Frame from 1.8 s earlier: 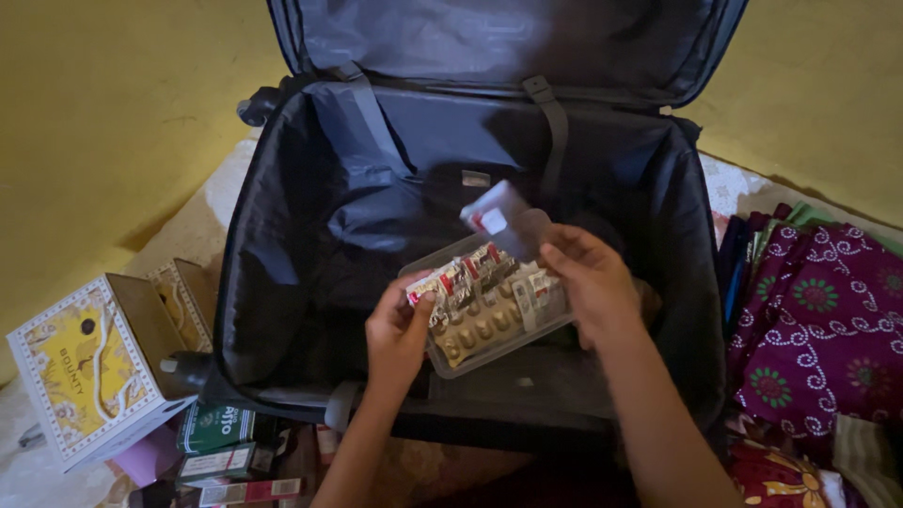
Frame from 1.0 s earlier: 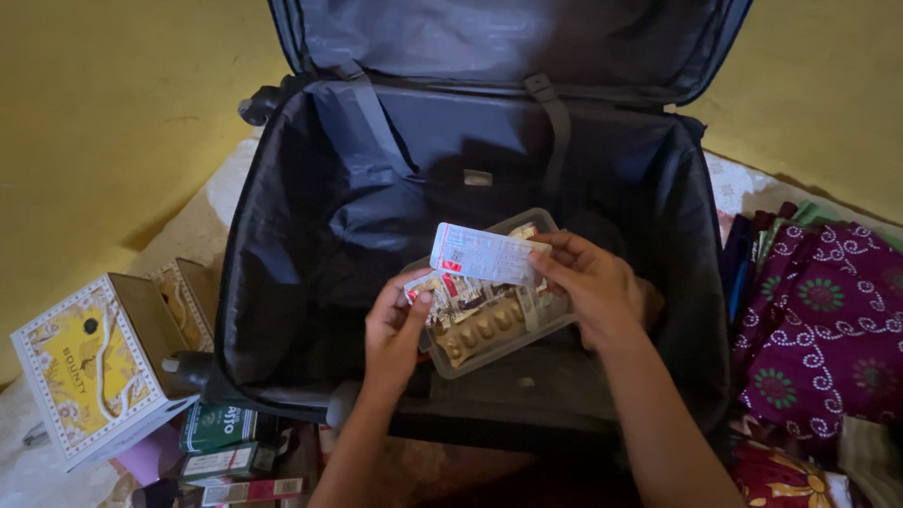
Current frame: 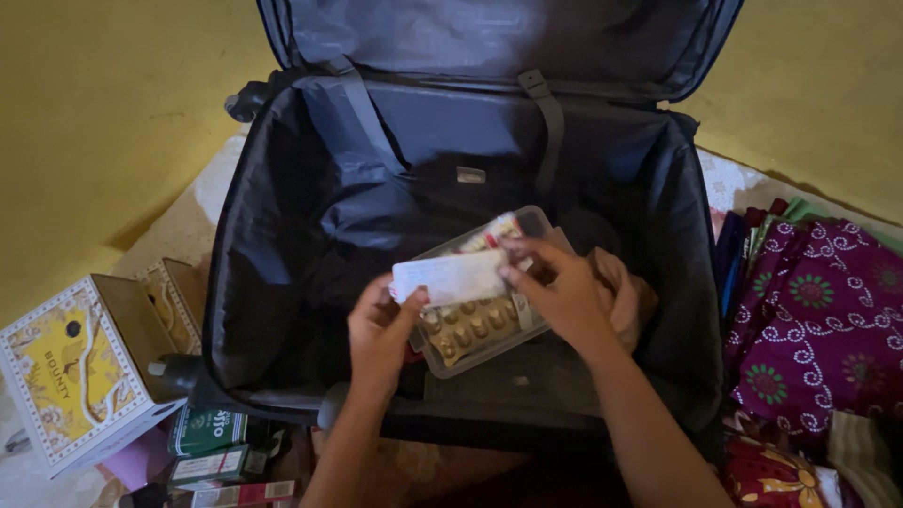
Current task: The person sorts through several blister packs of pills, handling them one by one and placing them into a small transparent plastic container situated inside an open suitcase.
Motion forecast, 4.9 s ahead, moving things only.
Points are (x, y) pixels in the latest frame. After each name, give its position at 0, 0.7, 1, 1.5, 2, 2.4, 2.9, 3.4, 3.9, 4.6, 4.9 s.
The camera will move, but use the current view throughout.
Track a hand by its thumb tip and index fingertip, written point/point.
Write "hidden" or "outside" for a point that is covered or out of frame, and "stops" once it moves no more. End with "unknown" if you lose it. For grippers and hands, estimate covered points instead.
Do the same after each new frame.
long foil pill strip with red marks: (494, 234) (451, 214) (455, 212) (447, 217) (473, 213) (495, 210) (500, 212) (451, 214) (500, 229) (494, 224) (457, 225)
narrow white blister pack: (451, 278) (415, 260) (416, 258) (411, 263) (441, 281) (416, 285) (416, 286) (392, 285) (408, 300) (399, 300) hidden
square white blister pack: (525, 309) (518, 293) (533, 281) (503, 249) (502, 240) (480, 261) (472, 245) (438, 274) (447, 265) (444, 267) (416, 266)
left hand: (420, 293)/(415, 279) (391, 285)/(381, 272) (391, 286)/(382, 272) (388, 286)/(377, 272) (416, 294)/(411, 279) (412, 296)/(405, 280) (410, 295)/(404, 279) (400, 295)/(388, 276) (420, 311)/(412, 270) (424, 300)/(412, 274) (404, 287)/(388, 266)
right hand: (508, 275)/(508, 246) (532, 306)/(516, 277) (531, 297)/(532, 287) (554, 237)/(543, 237) (504, 280)/(515, 284) (472, 325)/(485, 325) (506, 264)/(507, 260) (481, 294)/(489, 293) (502, 275)/(503, 269) (497, 274)/(495, 268) (485, 282)/(489, 264)

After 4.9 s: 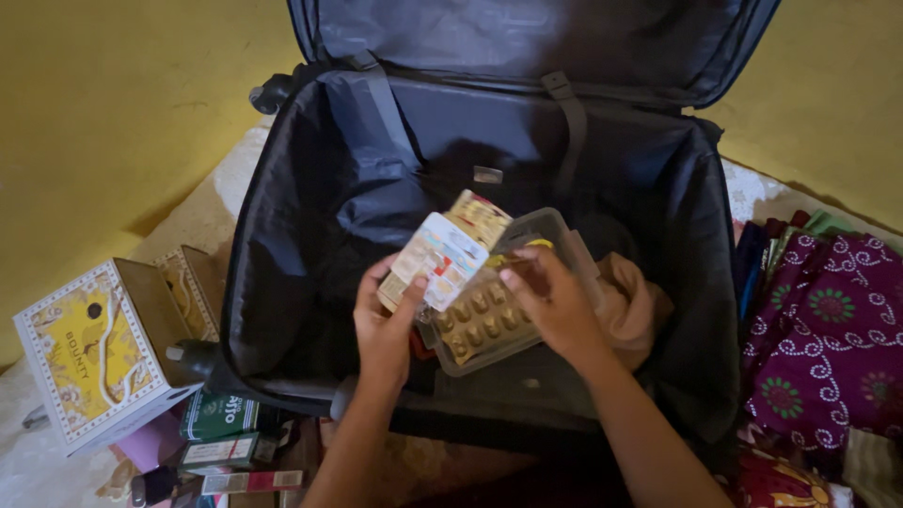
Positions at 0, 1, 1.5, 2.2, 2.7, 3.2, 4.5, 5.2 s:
long foil pill strip with red marks: (477, 222) (448, 208) (478, 221) (470, 214) (464, 209) hidden hidden (425, 194)
square white blister pack: (440, 261) (416, 260) (439, 261) (436, 273) (450, 268) (418, 262) hidden hidden
large gold blister pack: (480, 319) (511, 271) (559, 176) (532, 222) (529, 207) (482, 244) (453, 268) (400, 251)
left hand: (421, 282)/(405, 260) (406, 280)/(379, 264) (421, 281)/(400, 263) (427, 285)/(407, 264) (431, 287)/(408, 270) (425, 288)/(402, 272) (457, 303)/(449, 279) (427, 283)/(412, 264)
right hand: (503, 280)/(507, 262) (563, 259)/(562, 251) (589, 237)/(610, 234) (566, 261)/(581, 284) (566, 241)/(559, 243) (504, 285)/(496, 281) (492, 298)/(486, 292) (512, 325)/(506, 266)

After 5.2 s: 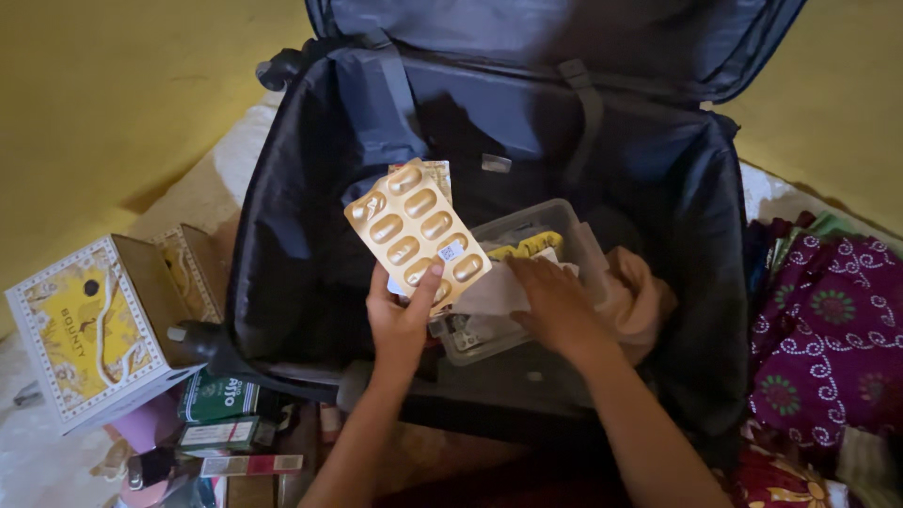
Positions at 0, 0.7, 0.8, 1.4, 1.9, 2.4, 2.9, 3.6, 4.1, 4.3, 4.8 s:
long foil pill strip with red marks: (435, 178) (429, 176) (444, 179) (492, 206) (443, 184) (434, 185) (435, 185) (483, 207) (515, 222) (443, 200) (378, 179)
large gold blister pack: (416, 234) (413, 235) (420, 236) (448, 249) (413, 237) (409, 238) (407, 238) (459, 260) (453, 266) (393, 238) (347, 233)
long paper envelope: (505, 288) (575, 222) (574, 228) (538, 267) (496, 288) (470, 306) (469, 304) (487, 344) (493, 341) (462, 311) (321, 311)
small silver and red blister pack: hidden hidden hidden hidden (517, 281) (516, 296) (527, 248) (518, 258) (477, 257) (404, 229) (352, 219)
yellow blister pack in clear wrapper: (525, 247) (525, 247) (525, 247) (525, 247) (525, 247) (525, 247) (525, 247) (525, 247) (525, 247) (525, 247) (518, 266)
left hand: (434, 270)/(419, 250) (431, 270)/(417, 251) (436, 272)/(426, 251) (457, 288)/(455, 270) (435, 271)/(424, 255) (432, 269)/(420, 254) (431, 268)/(418, 254) (479, 295)/(473, 286) (473, 294)/(468, 283) (415, 266)/(412, 257) (373, 250)/(377, 237)
right hand: (515, 315)/(511, 255) (566, 236)/(572, 228) (568, 237)/(572, 225) (524, 275)/(508, 249) (549, 291)/(540, 260) (537, 292)/(534, 274) (539, 269)/(547, 254) (532, 270)/(537, 249) (527, 263)/(528, 243) (543, 265)/(554, 238) (529, 291)/(523, 267)

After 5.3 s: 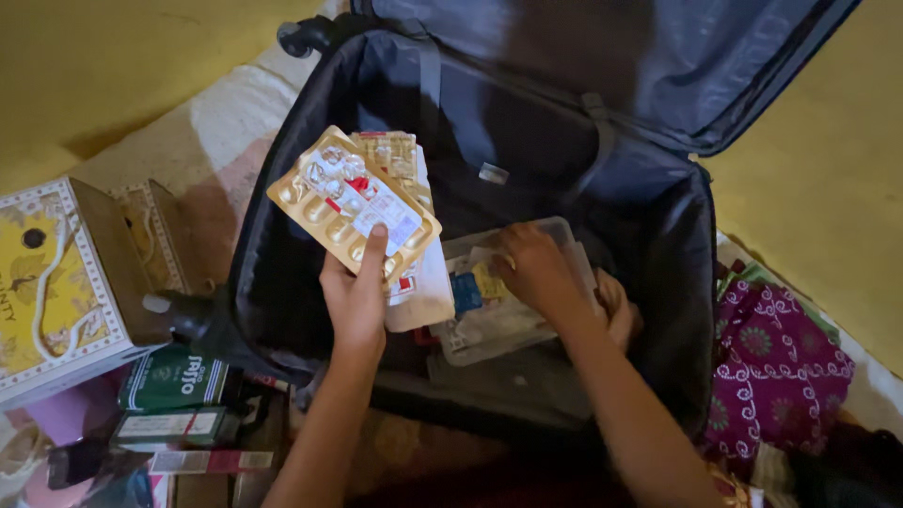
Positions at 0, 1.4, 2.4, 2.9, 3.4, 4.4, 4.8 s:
long foil pill strip with red marks: (391, 159) (402, 165) (409, 169) stops
small silver and red blister pack: (360, 195) (372, 196) stops
yellow blister pack in clear wrapper: (494, 275) (585, 209) (607, 203) (544, 259) (522, 281) (514, 249) (511, 247)
small paper envelope: hidden (574, 172) (591, 164) (505, 242) (486, 268) hidden hidden
right hand: (494, 265)/(491, 241) (592, 211)/(590, 195) (615, 200)/(599, 192) (536, 252)/(535, 249) (543, 296)/(546, 269) (535, 254)/(534, 245) (540, 249)/(545, 218)

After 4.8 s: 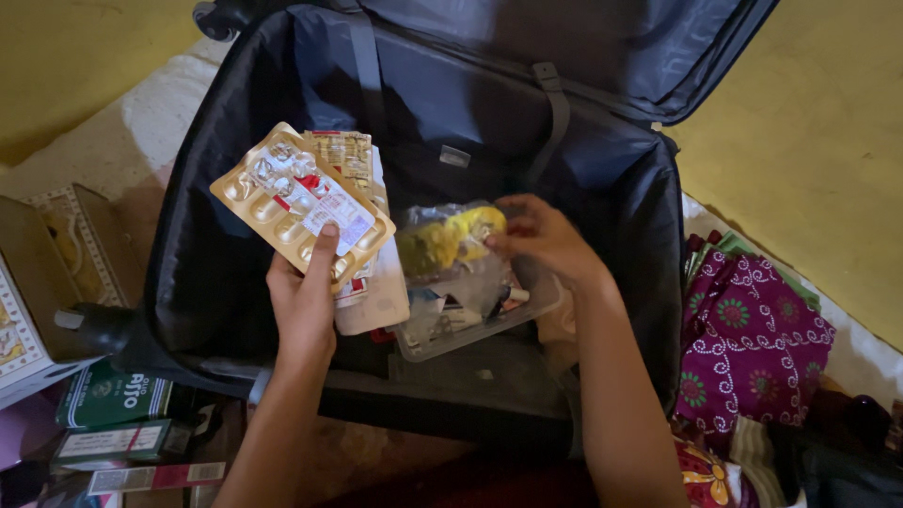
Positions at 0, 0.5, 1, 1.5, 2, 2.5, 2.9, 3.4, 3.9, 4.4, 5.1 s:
long foil pill strip with red marks: (344, 159) (345, 160) (343, 159) (346, 157) (345, 158) (347, 159) (351, 158) (377, 165) (436, 204) (449, 214) (330, 152)
large gold blister pack: (299, 206) (299, 206) (299, 205) (300, 204) (299, 205) (302, 205) (305, 207) (325, 217) (367, 232) (371, 233) (275, 202)
long paper envelope: (377, 288) (377, 288) (376, 288) (377, 288) (377, 289) (378, 289) (378, 290) (380, 301) (424, 299) (408, 327) (365, 281)
small silver and red blister pack: (312, 193) (312, 192) (312, 192) (313, 191) (312, 192) (315, 192) (317, 193) (339, 204) (379, 225) (383, 231) (290, 194)
yellow blister pack in clear wrapper: (449, 240) (442, 254) (447, 247) (436, 254) (452, 248) (479, 232) (470, 246) (489, 234) (467, 283) (448, 320) (395, 246)
left hand: (328, 229)/(323, 220) (330, 229)/(325, 220) (328, 230)/(322, 218) (329, 229)/(324, 218) (329, 230)/(324, 218) (332, 231)/(325, 221) (335, 233)/(327, 220) (349, 243)/(343, 226) (370, 264)/(382, 246) (376, 265)/(382, 254) (310, 236)/(303, 223)
right hand: (491, 239)/(498, 206) (486, 253)/(489, 207) (489, 225)/(492, 192) (473, 242)/(472, 205) (486, 225)/(488, 192) (503, 208)/(507, 180) (486, 243)/(506, 192) (528, 195)/(532, 176) (488, 216)/(489, 200) (481, 208)/(464, 206) (454, 316)/(462, 287)

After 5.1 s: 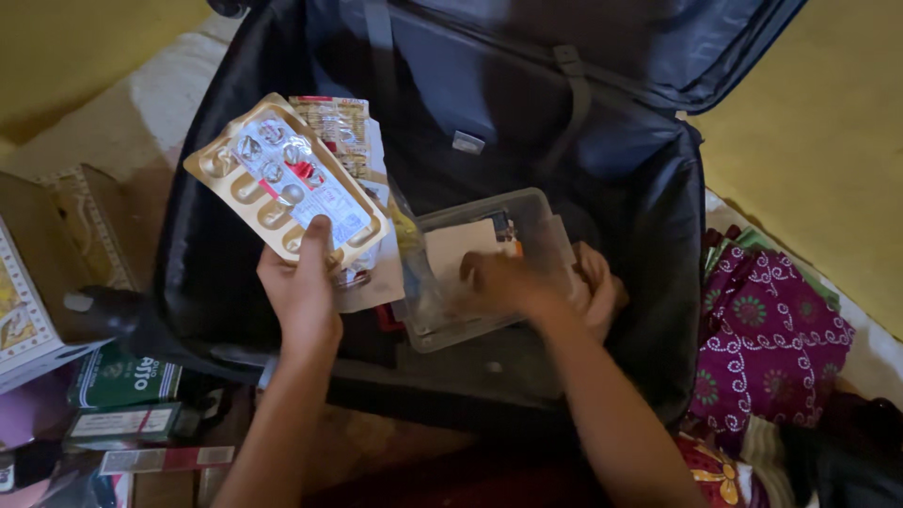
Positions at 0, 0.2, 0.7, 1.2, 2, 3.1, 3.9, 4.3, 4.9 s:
long foil pill strip with red marks: (340, 134) (337, 133) (337, 133) (346, 135) (461, 202) (367, 139) (366, 137) (362, 133) (385, 148)
large gold blister pack: (284, 185) (282, 186) (282, 185) (289, 187) (381, 220) (306, 186) (306, 186) (302, 185) (322, 193)
long paper envelope: (374, 268) (374, 269) (373, 267) (374, 271) (420, 318) (379, 282) (379, 281) (377, 280) (384, 290)
small silver and red blister pack: (299, 176) (297, 177) (297, 176) (304, 179) (395, 216) (322, 179) (322, 179) (316, 175) (339, 186)
yellow blister pack in clear wrapper: (405, 233) (402, 230) (399, 227) (404, 231) (462, 300) (414, 237) (413, 233) (410, 234) (424, 252)
small paper envelope: (460, 247) (460, 247) (460, 247) (460, 247) hidden (469, 247) (450, 281) (476, 251) (552, 189)
small clear plastic bag: hidden (471, 294) (500, 251) (505, 237) (494, 238) hidden hidden hidden hidden
left hand: (319, 221)/(312, 208) (318, 220)/(313, 209) (317, 220)/(312, 209) (323, 220)/(318, 210) (389, 255)/(400, 239) (336, 221)/(330, 213) (334, 222)/(329, 211) (332, 221)/(329, 213) (345, 225)/(346, 214)
right hand: (463, 306)/(471, 276) (464, 292)/(467, 269) (505, 245)/(504, 243) (538, 208)/(522, 208) (485, 222)/(486, 201) (488, 239)/(509, 206) (438, 267)/(465, 233) (477, 252)/(487, 229) (555, 188)/(545, 175)

